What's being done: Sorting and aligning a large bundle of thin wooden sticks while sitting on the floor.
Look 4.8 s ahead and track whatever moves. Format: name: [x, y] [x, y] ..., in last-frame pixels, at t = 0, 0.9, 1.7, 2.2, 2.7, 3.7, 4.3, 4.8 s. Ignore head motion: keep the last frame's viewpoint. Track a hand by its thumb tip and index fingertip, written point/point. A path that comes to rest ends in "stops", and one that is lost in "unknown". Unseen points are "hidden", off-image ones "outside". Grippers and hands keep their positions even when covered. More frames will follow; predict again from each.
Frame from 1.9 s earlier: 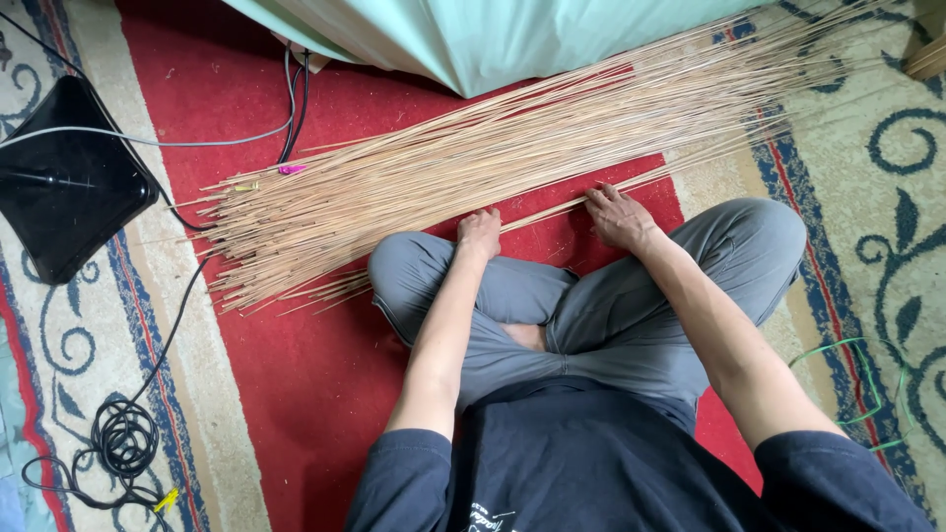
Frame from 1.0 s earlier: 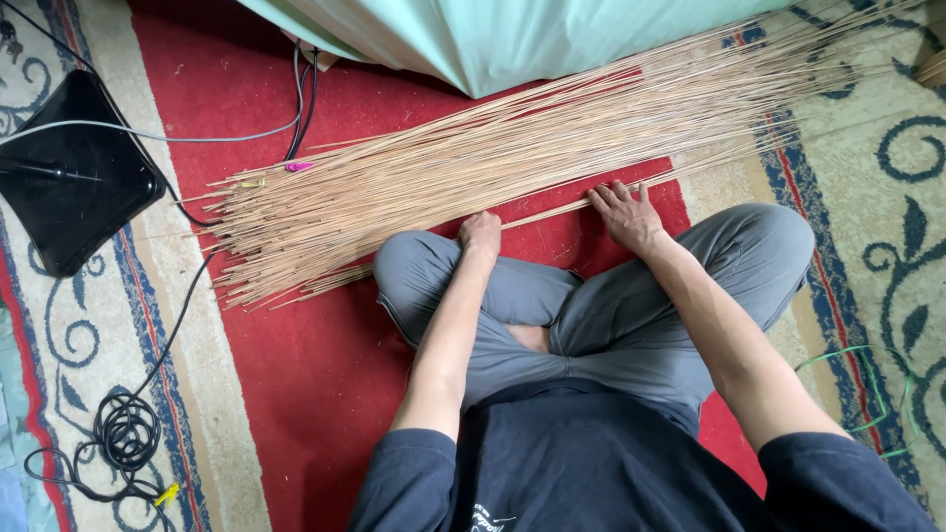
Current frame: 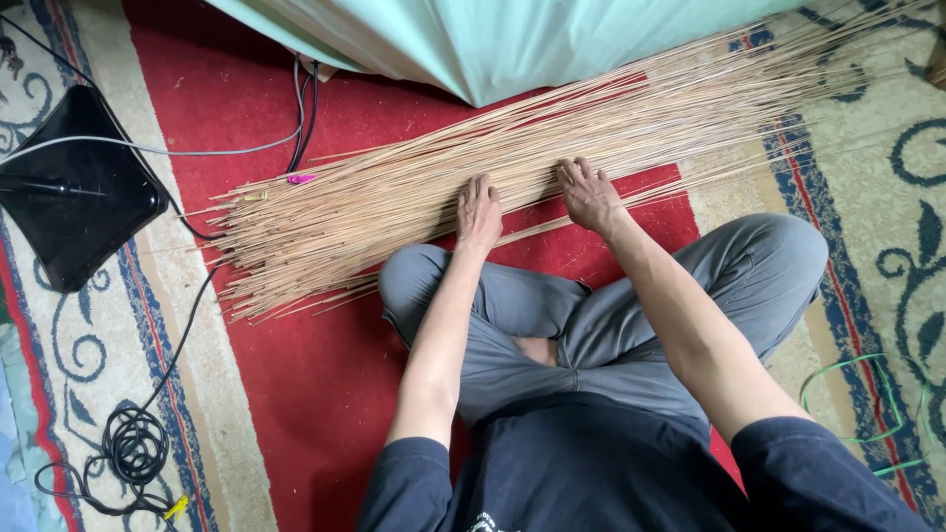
single thin wooden stick: hidden [536, 180] [558, 192] [417, 256] [519, 217] [510, 217] [562, 206] [602, 198]
left hand: [488, 211]/[491, 192] [466, 198]/[474, 193] [535, 203]/[553, 193] [537, 204]/[552, 195] [563, 211]/[578, 207] [547, 213]/[556, 208] [552, 209]/[558, 206] [542, 218]/[549, 213]
right hand: [571, 199]/[560, 174] [599, 195]/[587, 167] [619, 192]/[601, 190] [643, 177]/[629, 184] [626, 192]/[614, 190] [637, 185]/[626, 189] [583, 202]/[569, 203] [588, 210]/[575, 210]

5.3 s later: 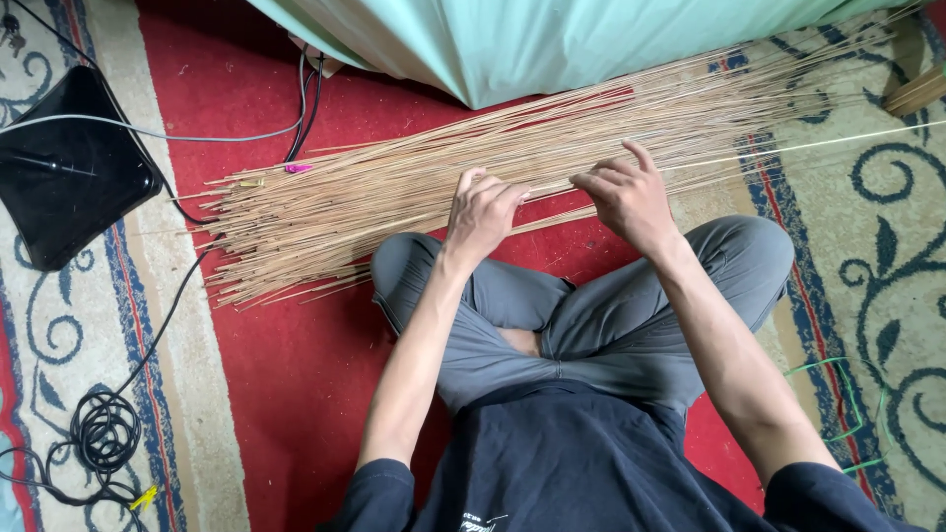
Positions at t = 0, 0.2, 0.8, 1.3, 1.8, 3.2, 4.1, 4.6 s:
single thin wooden stick: [665, 168] [662, 188] [659, 168] [667, 174] [678, 180] [690, 138] [551, 205] [544, 218]
left hand: [519, 194]/[528, 189] [528, 196]/[535, 196] [508, 198]/[518, 193] [529, 198]/[536, 194] [504, 214]/[509, 210] [419, 210]/[433, 206] [479, 222]/[486, 211] [497, 238]/[506, 222]
right hand: [587, 180]/[578, 184] [553, 193]/[546, 197] [565, 185]/[565, 187] [554, 192]/[552, 195] [555, 203]/[554, 203] [589, 170]/[582, 173] [570, 206]/[565, 208] [595, 208]/[587, 212]

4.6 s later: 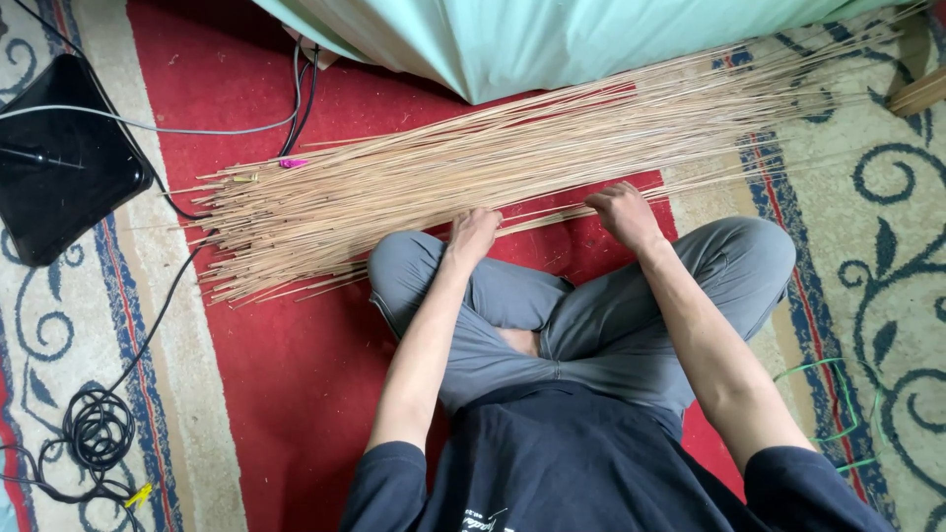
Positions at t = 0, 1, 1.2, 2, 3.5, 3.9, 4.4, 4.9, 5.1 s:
left hand: [493, 231]/[503, 215] [500, 230]/[501, 226] [501, 230]/[502, 226] [498, 227]/[502, 226] [495, 227]/[493, 223] [514, 231]/[501, 216] [514, 234]/[505, 222] [509, 199]/[522, 187] [475, 186]/[490, 172]
right hand: [592, 202]/[585, 206] [605, 225]/[588, 217] [604, 222]/[588, 216] [598, 235]/[585, 224] [597, 217]/[580, 206] [593, 223]/[572, 203] [588, 218]/[571, 194] [575, 210]/[555, 196] [608, 181]/[596, 180]

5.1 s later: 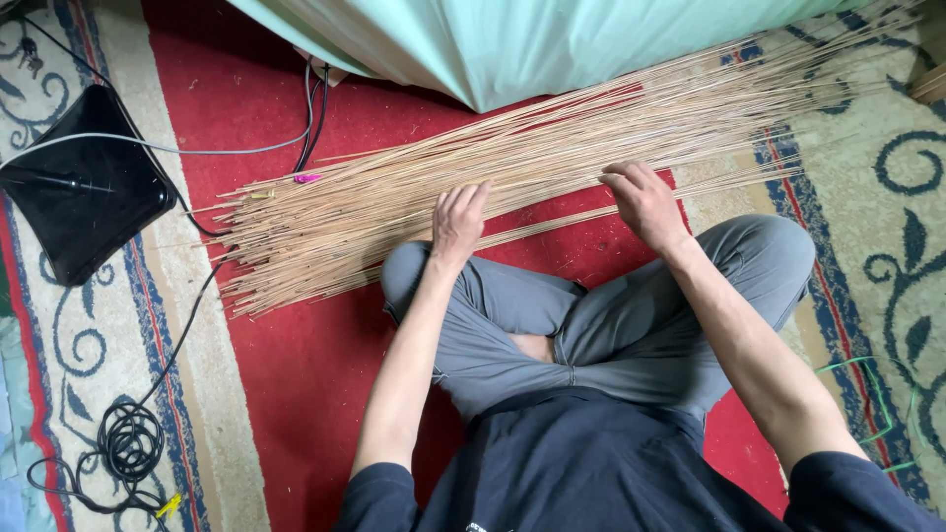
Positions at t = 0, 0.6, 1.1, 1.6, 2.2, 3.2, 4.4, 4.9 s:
single thin wooden stick: [541, 189] [498, 204] [445, 244] [426, 231] [459, 233] [521, 203] [551, 198] [575, 188]
left hand: [479, 193]/[494, 178] [544, 189]/[549, 181] [542, 191]/[555, 186] [512, 190]/[525, 185] [549, 195]/[561, 191] [544, 198]/[554, 194] [536, 203]/[540, 201] [524, 198]/[528, 196]
right hand: [612, 182]/[600, 181] [576, 174]/[577, 175] [568, 175]/[574, 172] [673, 115]/[692, 104] [567, 192]/[562, 186] [560, 194]/[561, 194] [580, 196]/[562, 195] [602, 184]/[587, 184]

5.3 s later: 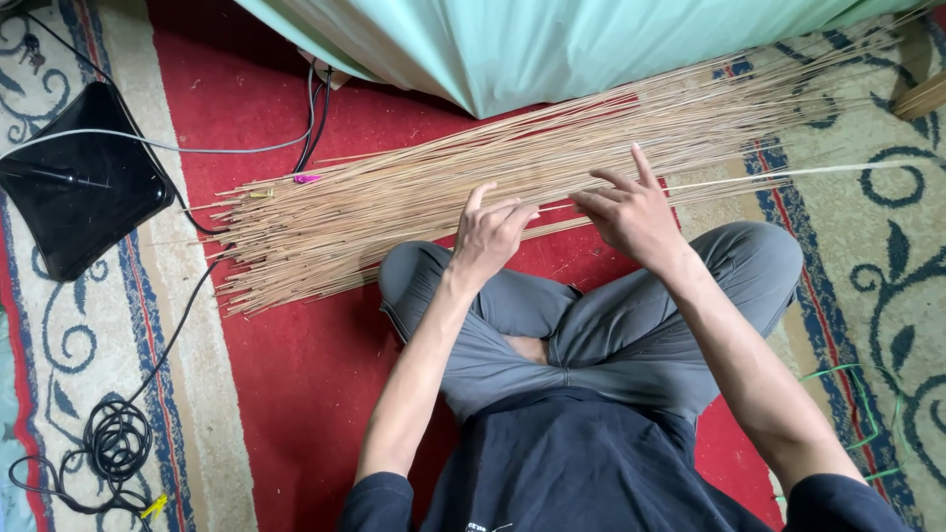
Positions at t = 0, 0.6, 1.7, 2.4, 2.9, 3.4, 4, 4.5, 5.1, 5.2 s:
single thin wooden stick: [613, 197] [685, 178] [677, 190] [696, 157] [678, 148] [661, 166] [533, 210] [544, 230] hidden hidden
left hand: [532, 212]/[537, 210] [509, 206]/[514, 202] [520, 214]/[525, 211] [484, 224]/[491, 221] [440, 221]/[450, 216] [450, 225]/[451, 218] [517, 223]/[518, 211] [495, 243]/[503, 236] [479, 244]/[484, 245] [482, 244]/[486, 246]
right hand: [583, 202]/[578, 197] [602, 187]/[590, 187] [584, 205]/[569, 206] [615, 185]/[609, 183] [587, 177]/[579, 184] [552, 198]/[548, 200] [551, 200]/[545, 204] [603, 218]/[596, 220] [613, 215]/[606, 216] [613, 217]/[605, 218]

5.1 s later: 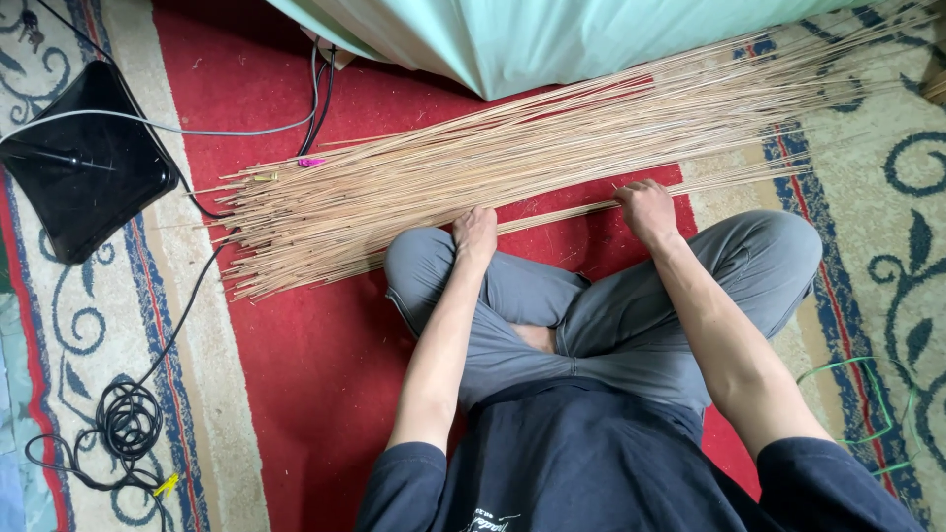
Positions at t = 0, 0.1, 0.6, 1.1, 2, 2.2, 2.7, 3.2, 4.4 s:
left hand: [483, 225]/[488, 226] [485, 225]/[490, 227] [503, 220]/[505, 219] [504, 228]/[505, 228] [510, 238]/[504, 228] [525, 221]/[506, 204] [524, 233]/[506, 203] [524, 234]/[505, 204] [537, 189]/[548, 174]
right hand: [621, 197]/[614, 198] [621, 199]/[613, 200] [615, 207]/[598, 200] [608, 217]/[602, 212] [610, 221]/[605, 217] [606, 215]/[600, 202] [598, 196]/[580, 172] [597, 196]/[580, 174] [560, 181]/[552, 182]

